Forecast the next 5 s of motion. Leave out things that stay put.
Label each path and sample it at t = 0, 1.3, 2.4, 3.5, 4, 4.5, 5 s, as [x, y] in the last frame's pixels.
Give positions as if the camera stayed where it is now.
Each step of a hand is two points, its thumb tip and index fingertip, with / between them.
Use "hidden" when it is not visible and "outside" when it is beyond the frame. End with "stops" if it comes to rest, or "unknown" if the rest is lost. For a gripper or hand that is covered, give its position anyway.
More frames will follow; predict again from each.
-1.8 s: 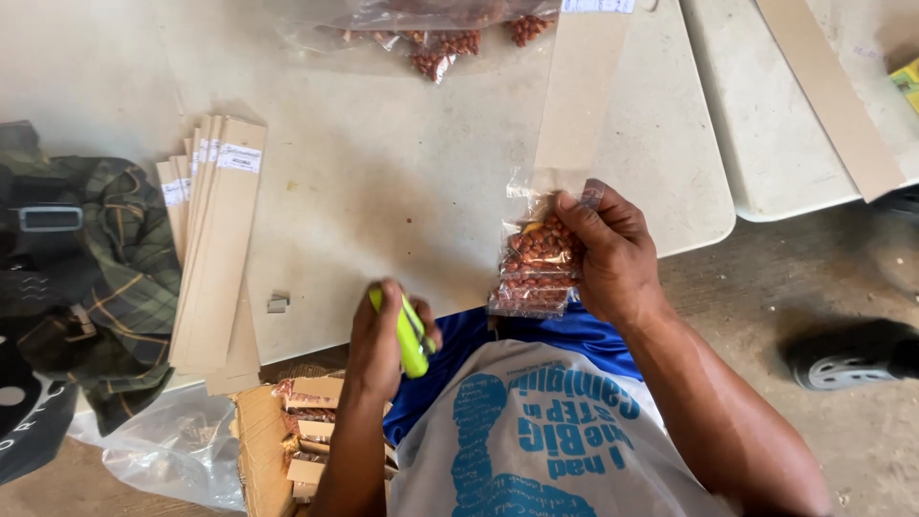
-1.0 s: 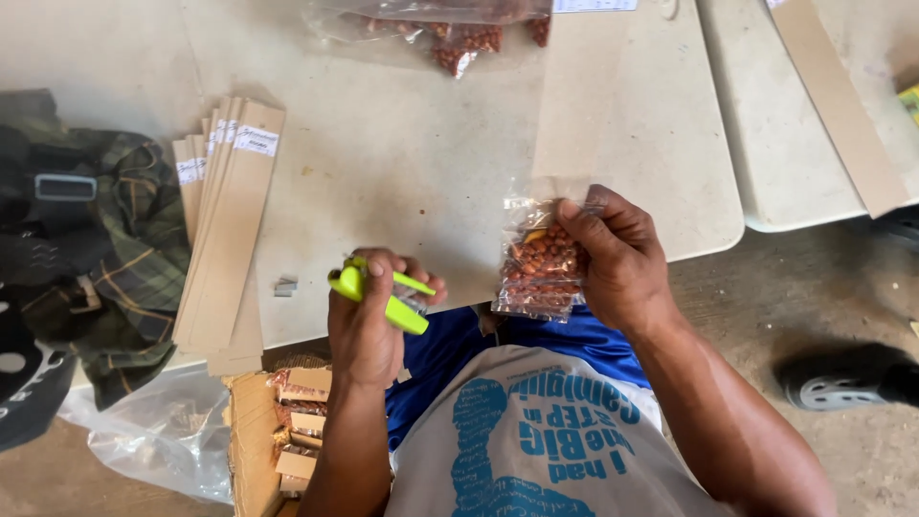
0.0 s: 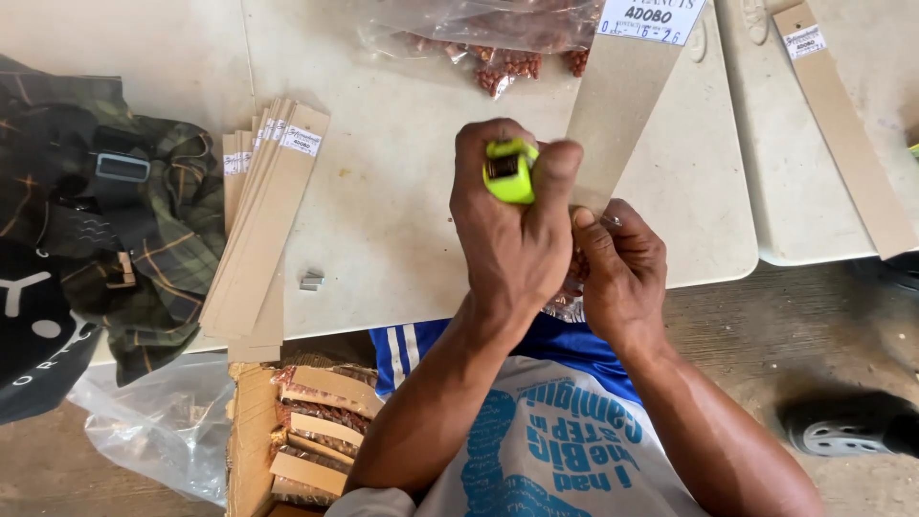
lime green stapler: [510, 172] [446, 79] [513, 212] [492, 210] [418, 275] [522, 147] [522, 117]
labelled cardboard strip with peanut packets: [603, 161] [765, 166] [604, 157] [607, 159] [611, 152] [615, 149] [606, 147]
small clear peanut packet: hidden [457, 64] [566, 238] [564, 245] [577, 229] [577, 251] [575, 260]
left hand: [560, 143]/[533, 143] [469, 90]/[462, 97] [561, 208]/[529, 177] [549, 208]/[526, 197] [444, 250]/[435, 248] [554, 94]/[540, 97] [574, 92]/[565, 92]
right hand: [582, 212]/[587, 248] [751, 193]/[743, 226] [590, 205]/[592, 229] [592, 194]/[594, 223] [611, 192]/[617, 219] [604, 207]/[606, 239] [588, 218]/[581, 246]

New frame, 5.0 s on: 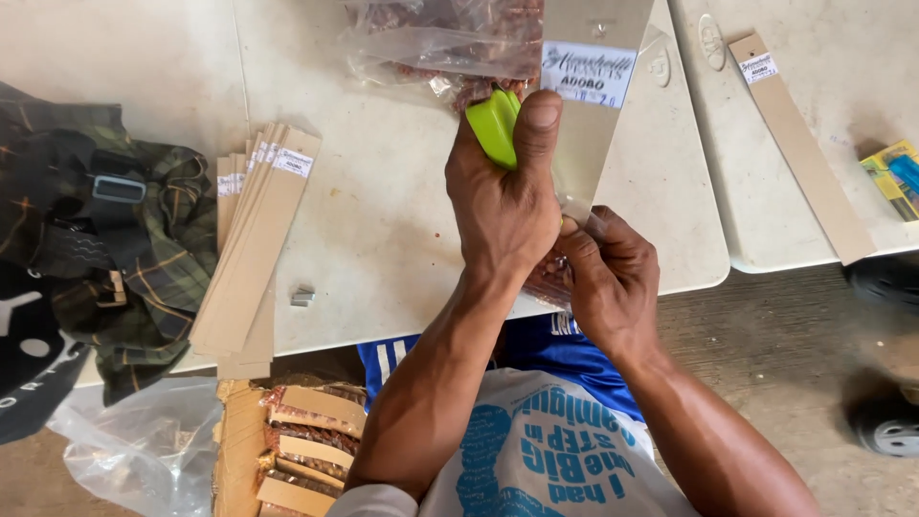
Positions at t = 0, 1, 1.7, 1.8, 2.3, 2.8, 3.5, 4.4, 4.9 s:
lime green stapler: [497, 132] hidden hidden hidden hidden hidden [384, 255] [430, 246] [414, 315]
labelled cardboard strip with peanut packets: [577, 161] [682, 164] [687, 161] [689, 159] [679, 156] [692, 147] [539, 176] [494, 206] [506, 211]
large clear bag of peanut packets: [448, 36] outside outside outside [492, 24] stops
bunch of small peanut packets: hidden [505, 69] [515, 95] [517, 108] [435, 121] stops
small clear peanut packet: [553, 266] [650, 200] [658, 199] [662, 198] [657, 193] [643, 205] [525, 277] hidden hidden
small clear peanut packet: hidden hidden hidden hidden [475, 232] [483, 230] [436, 250] [492, 277] [499, 281]
left hand: [541, 108]/[536, 110] outside [479, 115]/[486, 56] [466, 120]/[481, 66] [418, 234]/[405, 195] [470, 246]/[470, 242] [425, 255]/[429, 225] [478, 230]/[464, 226] [421, 237]/[422, 236]
right hand: [564, 226]/[557, 253] [682, 173]/[675, 185] [693, 170]/[683, 186] [692, 169]/[685, 184] [690, 162]/[671, 160] [689, 164]/[687, 185] [543, 219]/[555, 248] [503, 230]/[511, 258] [516, 229]/[525, 263]

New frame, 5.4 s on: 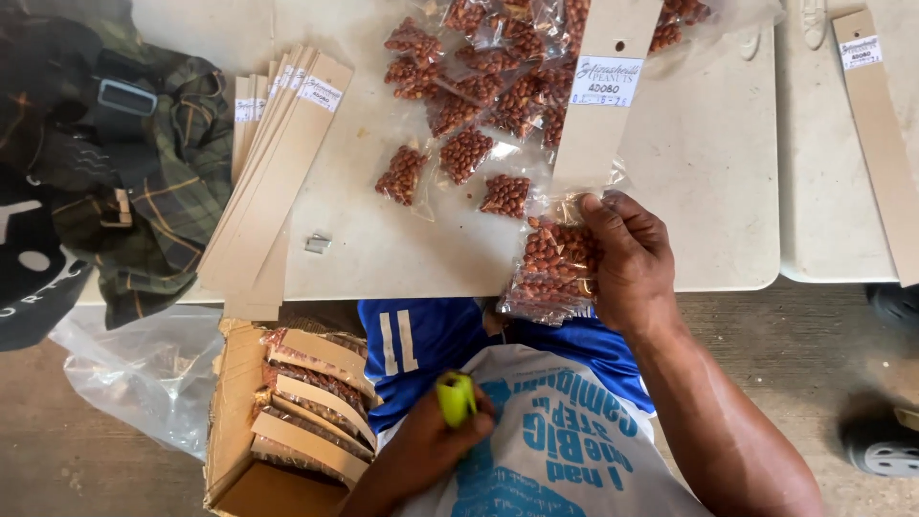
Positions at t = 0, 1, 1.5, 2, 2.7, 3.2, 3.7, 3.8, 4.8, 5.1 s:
lime green stapler: [457, 399] [493, 161] [511, 160] [504, 132] [536, 171] [549, 148] [527, 134] [518, 150] [516, 187] [508, 190]
labelled cardboard strip with peanut packets: [582, 165] [580, 192] [568, 193] [564, 189] [780, 149] [755, 133] [665, 154] [676, 174] [572, 181] [569, 176]
small clear peanut packet: [560, 244] [552, 264] [543, 269] [542, 268] [734, 178] [714, 169] [657, 216] [667, 244] hidden hidden
small clear peanut packet: hidden hidden hidden hidden hidden [534, 107] [606, 170] [620, 206] [568, 235] [562, 228]
left hand: [485, 413]/[479, 407] [542, 154]/[507, 128] [570, 130]/[539, 147] [559, 111]/[541, 158] [533, 182]/[535, 151] [542, 133]/[550, 126] [577, 154]/[562, 140] [568, 171]/[588, 138] [546, 178]/[528, 169] [539, 171]/[526, 171]
right hand: [587, 202]/[596, 242] [584, 214]/[574, 251] [569, 219]/[552, 248] [567, 227]/[548, 217] [791, 168]/[801, 186] [774, 123]/[769, 139] [674, 157]/[666, 165] [679, 180]/[680, 194] [599, 186]/[581, 191] [574, 195]/[576, 214]

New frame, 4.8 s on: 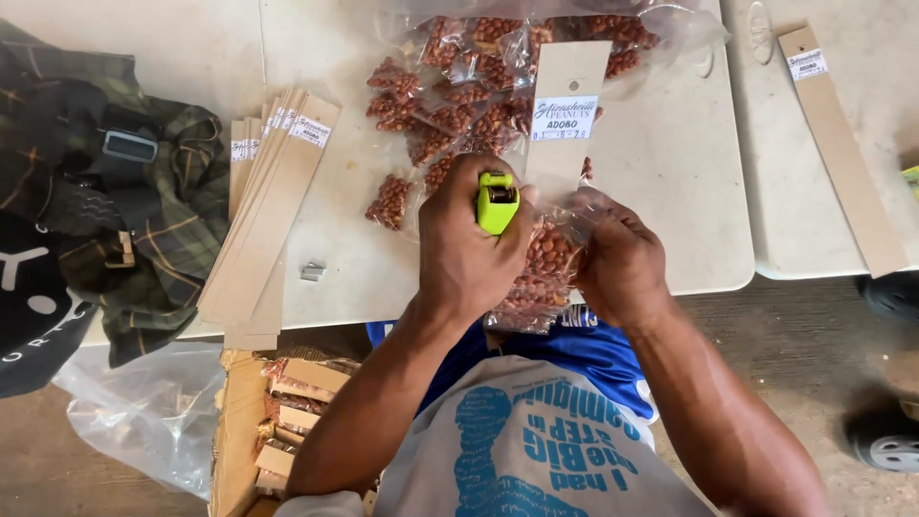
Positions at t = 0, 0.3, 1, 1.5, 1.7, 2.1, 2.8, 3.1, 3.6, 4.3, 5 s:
lime green stapler: [497, 203] [490, 206] [482, 211] [468, 191] [466, 189] [469, 187] [438, 154] [466, 153] [476, 140] [418, 159] [426, 222]
labelled cardboard strip with peanut packets: [550, 194] [547, 189] [554, 200] [554, 198] [555, 200] [556, 197] [543, 210] [536, 212] [535, 216] [617, 195] [589, 181]
small clear peanut packet: [550, 244] [544, 238] [544, 246] [542, 244] [543, 246] [542, 244] [534, 257] [527, 262] [527, 252] [614, 204] [580, 203]
small clear peanut packet: [389, 201] [389, 201] [389, 201] [389, 201] [389, 201] [389, 201] [389, 201] [389, 201] [389, 201] [389, 201] [468, 228]
left hand: [525, 193]/[506, 185] [518, 186]/[505, 187] [522, 199]/[507, 191] [519, 194]/[495, 182] [511, 192]/[490, 182] [510, 191]/[490, 181] [470, 129]/[469, 130] [511, 120]/[489, 138] [504, 107]/[511, 153] [450, 158]/[449, 142] [456, 240]/[450, 228]
right hand: [577, 197]/[560, 203] [553, 207]/[557, 224] [556, 204]/[561, 223] [555, 200]/[557, 214] [556, 204]/[560, 219] [557, 203]/[562, 220] [540, 213]/[539, 226] [526, 214]/[523, 225] [540, 219]/[532, 200] [635, 184]/[648, 202] [597, 179]/[610, 183]

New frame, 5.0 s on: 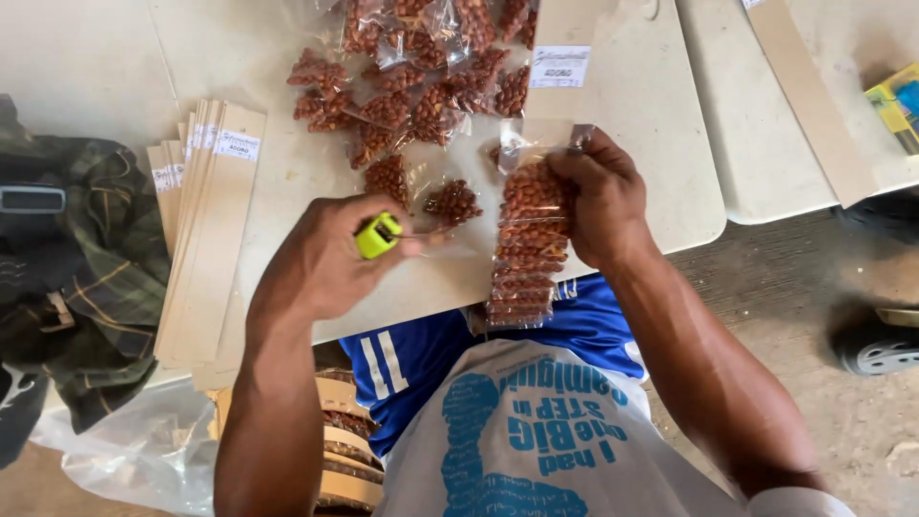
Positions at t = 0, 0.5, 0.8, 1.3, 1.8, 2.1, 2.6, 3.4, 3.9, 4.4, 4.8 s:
lime green stapler: [378, 236] [477, 152] [459, 165] [440, 177] [431, 177] [392, 185] [407, 192] [498, 325] [549, 278] [586, 254] [535, 225]
labelled cardboard strip with peanut packets: [541, 165] [524, 189] [507, 202] [501, 204] [502, 208] [507, 204] [520, 206] [640, 165] [645, 157] stops
small clear peanut packet: [424, 234] [532, 211] [514, 213] [507, 221] [504, 224] [507, 221] [519, 217] [673, 128] stops
left hand: [412, 249]/[404, 236] [504, 138]/[492, 139] [490, 155]/[483, 158] [485, 168]/[473, 166] [474, 166]/[463, 158] [447, 173]/[437, 157] [460, 184]/[445, 175] [480, 328]/[518, 258] [524, 278]/[566, 208] [556, 254]/[604, 188] [563, 241]/[556, 206]
right hand: [550, 162]/[563, 165] [547, 212]/[540, 197] [538, 174]/[525, 187] [511, 176]/[520, 190] [511, 169]/[520, 187] [520, 170]/[530, 190] [538, 159]/[551, 184] [705, 102]/[689, 109] [700, 106]/[697, 113] [701, 106]/[694, 111] [714, 108]/[708, 122]

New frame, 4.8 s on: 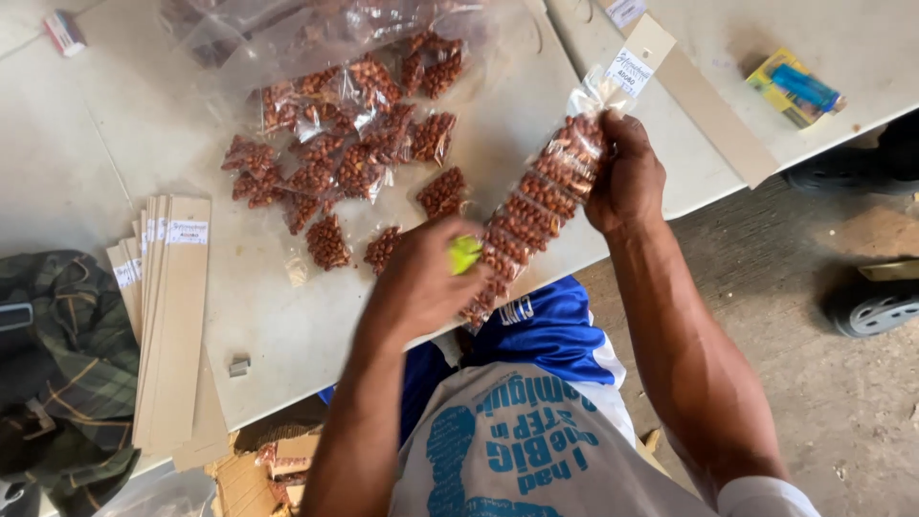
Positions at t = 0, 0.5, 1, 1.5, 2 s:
lime green stapler: [462, 254] [236, 413] [43, 357] [39, 325] outside
labelled cardboard strip with peanut packets: [560, 172] [493, 169] [405, 240] [369, 249] [380, 259]
small clear peanut packet: [579, 139] [476, 191] [404, 282] hidden hidden
left hand: [488, 265]/[481, 233] [215, 385]/[226, 363] outside/[76, 244] outside/[149, 282] outside/[106, 340]
right hand: [610, 117]/[608, 130] [518, 152]/[527, 164] [419, 243]/[425, 249] [373, 258]/[371, 239] [368, 266]/[365, 241]

